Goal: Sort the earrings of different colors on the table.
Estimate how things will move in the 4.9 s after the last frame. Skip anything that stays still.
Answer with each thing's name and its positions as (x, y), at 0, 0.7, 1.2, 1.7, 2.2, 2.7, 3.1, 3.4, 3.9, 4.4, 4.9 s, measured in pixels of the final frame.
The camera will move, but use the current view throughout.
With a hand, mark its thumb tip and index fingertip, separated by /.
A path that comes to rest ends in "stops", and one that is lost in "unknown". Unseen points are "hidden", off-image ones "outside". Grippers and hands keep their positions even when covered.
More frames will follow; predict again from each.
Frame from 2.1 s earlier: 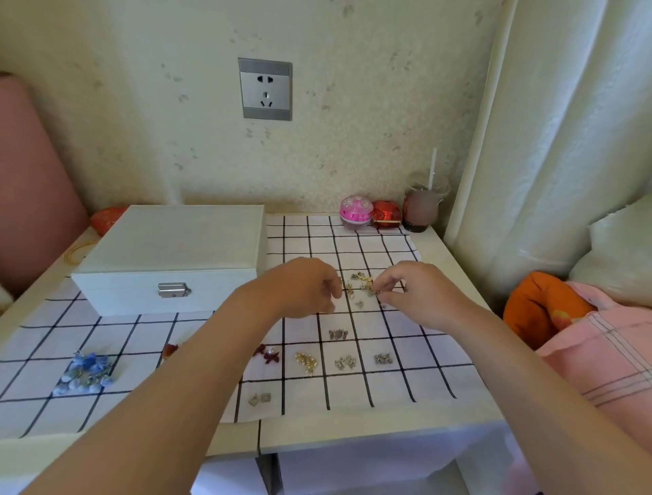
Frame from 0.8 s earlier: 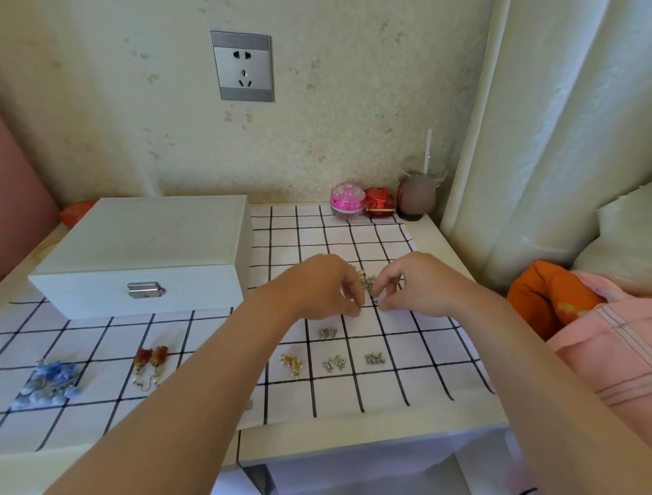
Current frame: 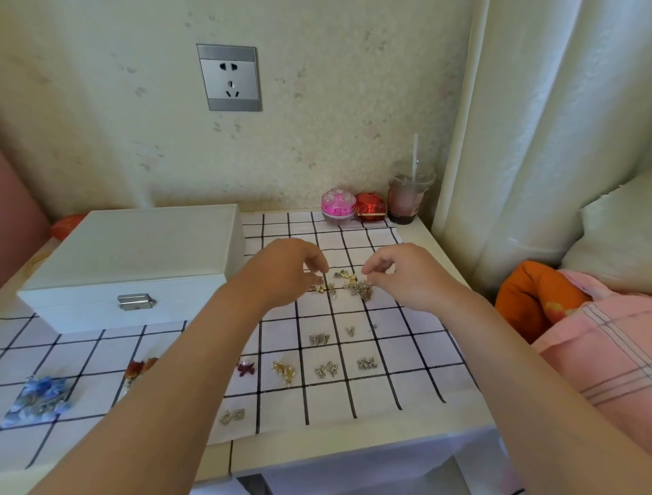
gold hoop earring: (345, 276) (339, 271) (322, 252) (311, 277) (320, 270) (326, 278) (335, 258) (335, 256) (324, 239) (319, 239) (326, 229)
left hand: (319, 275)/(329, 271) (323, 271)/(331, 262) (326, 251)/(330, 247) (303, 270)/(306, 274) (302, 270)/(304, 277) (322, 272)/(324, 272) (324, 272)/(321, 269) (325, 288)/(324, 287) (327, 229)/(316, 227) (325, 225)/(328, 232) (327, 219)/(329, 223)
right hand: (366, 275)/(361, 274) (342, 265)/(339, 266) (327, 244)/(330, 238) (315, 272)/(311, 275) (323, 256)/(321, 268) (341, 273)/(324, 278) (339, 257)/(337, 259) (337, 260)/(337, 255) (326, 244)/(317, 231) (324, 232)/(320, 226) (332, 223)/(328, 219)

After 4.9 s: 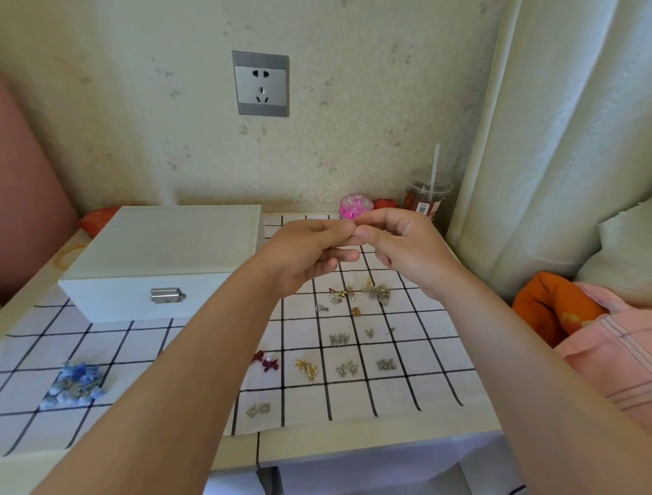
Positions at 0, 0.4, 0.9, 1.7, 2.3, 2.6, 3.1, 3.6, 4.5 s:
gold hoop earring: (354, 234) (357, 241) (378, 298) hidden hidden hidden hidden hidden (407, 317)
silver rhinestone earring: (381, 293) (381, 293) (377, 291) (371, 288) (369, 291) (377, 282) (426, 348) (429, 357) (423, 358)
left hand: (355, 224)/(355, 227) (361, 236)/(362, 236) (371, 291)/(375, 296) (354, 283)/(358, 286) (351, 279)/(350, 278) (342, 284)/(343, 285) (370, 316)/(374, 318) (415, 286)/(414, 290) (401, 322)/(402, 319)
right hand: (358, 228)/(354, 224) (356, 235)/(351, 230) (377, 297)/(373, 289) (373, 288)/(375, 288) (370, 284)/(370, 282) (371, 269)/(370, 271) (420, 338)/(422, 344) (416, 294)/(411, 294) (415, 368)/(430, 354)

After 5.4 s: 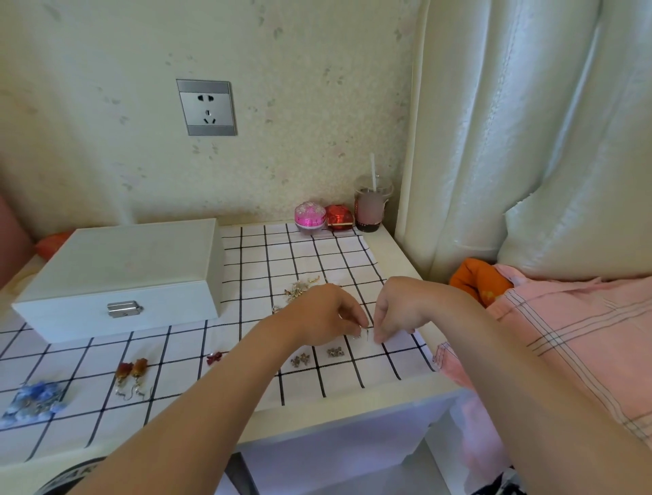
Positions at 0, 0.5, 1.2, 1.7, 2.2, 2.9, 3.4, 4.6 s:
silver drop earring: hidden hidden hidden (279, 306) (274, 300) (280, 250) (174, 296) (134, 391)
left hand: (362, 331)/(369, 326) (312, 275)/(321, 273) (281, 306)/(283, 302) (277, 308)/(276, 302) (272, 298)/(275, 295) (277, 247)/(278, 246) (181, 284)/(170, 275) (135, 372)/(151, 365)
right hand: (375, 341)/(377, 334) (357, 280)/(359, 284) (335, 264)/(326, 260) (287, 300)/(277, 297) (290, 297)/(288, 297) (284, 243)/(282, 236) (179, 283)/(174, 284) (166, 380)/(159, 370)

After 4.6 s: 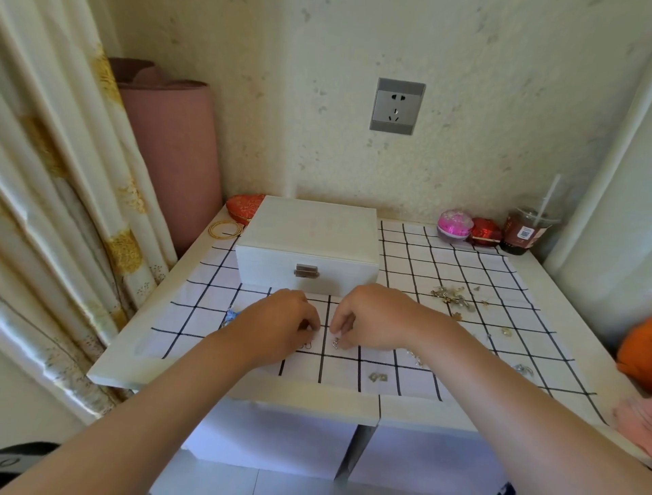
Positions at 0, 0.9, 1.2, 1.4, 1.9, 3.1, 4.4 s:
silver drop earring: (311, 342) (345, 342) stops
gold and red earring: (439, 294) (439, 294) (439, 294) (442, 294) (440, 293) (411, 328) (411, 328)
left hand: (315, 326)/(323, 325) (422, 295)/(425, 285) (432, 286)/(446, 284) (435, 288)/(444, 292) (432, 297)/(437, 292) (389, 318)/(394, 314) (444, 283)/(457, 273)
right hand: (337, 341)/(329, 331) (452, 279)/(444, 279) (455, 289)/(449, 288) (449, 293)/(440, 294) (454, 285)/(451, 288) (425, 307)/(411, 308) (464, 284)/(452, 279)

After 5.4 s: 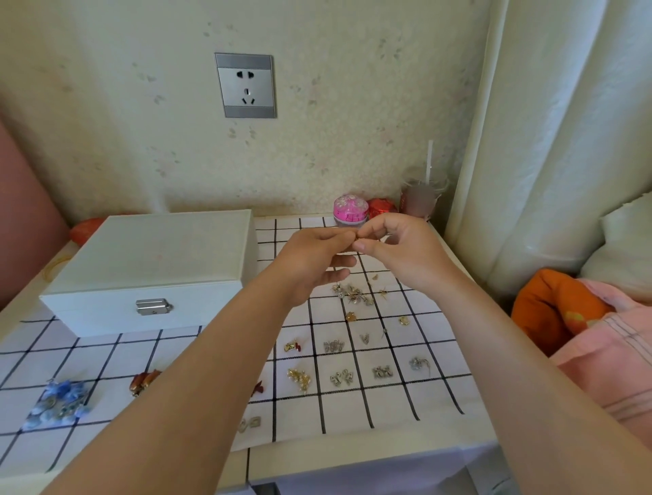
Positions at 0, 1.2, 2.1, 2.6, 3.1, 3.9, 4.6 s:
gold hoop earring: (354, 241) (405, 319) stops
silver rhinestone earring: hidden hidden (359, 296) (381, 272) (423, 342) (421, 350) (421, 350)
left hand: (355, 235)/(364, 234) (406, 321)/(404, 311) (350, 286)/(355, 271) (380, 276)/(381, 273) (402, 335)/(413, 325) (355, 300)/(362, 294) (334, 276)/(334, 279)
right hand: (353, 243)/(356, 234) (412, 318)/(406, 313) (363, 302)/(365, 299) (379, 277)/(383, 267) (423, 350)/(422, 344) (383, 334)/(381, 332) (343, 273)/(342, 273)

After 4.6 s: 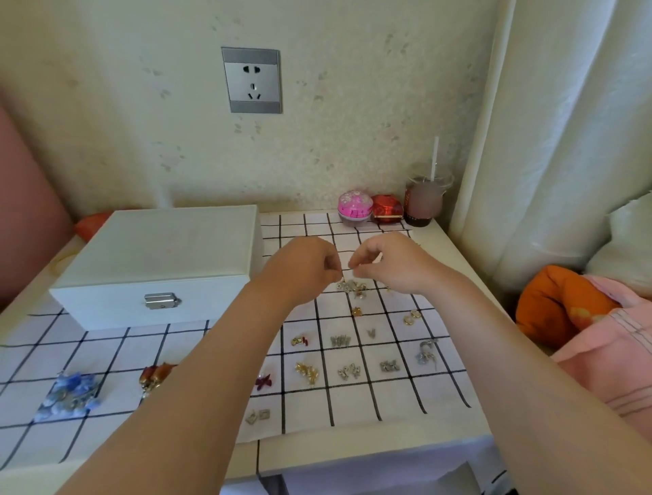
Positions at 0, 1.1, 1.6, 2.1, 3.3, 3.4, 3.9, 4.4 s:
tiny stud earring: hidden hidden hidden (343, 269) (340, 257) (342, 254) (345, 253) (322, 246)
left hand: (340, 272)/(340, 274) (318, 303)/(322, 300) (324, 307)/(332, 306) (327, 266)/(335, 261) (340, 260)/(338, 265) (340, 255)/(339, 261) (345, 254)/(344, 257) (318, 240)/(323, 242)
right hand: (348, 269)/(348, 268) (352, 268)/(350, 261) (333, 264)/(324, 263) (345, 271)/(343, 273) (344, 257)/(341, 254) (344, 254)/(342, 254) (346, 255)/(343, 250) (335, 287)/(331, 284)

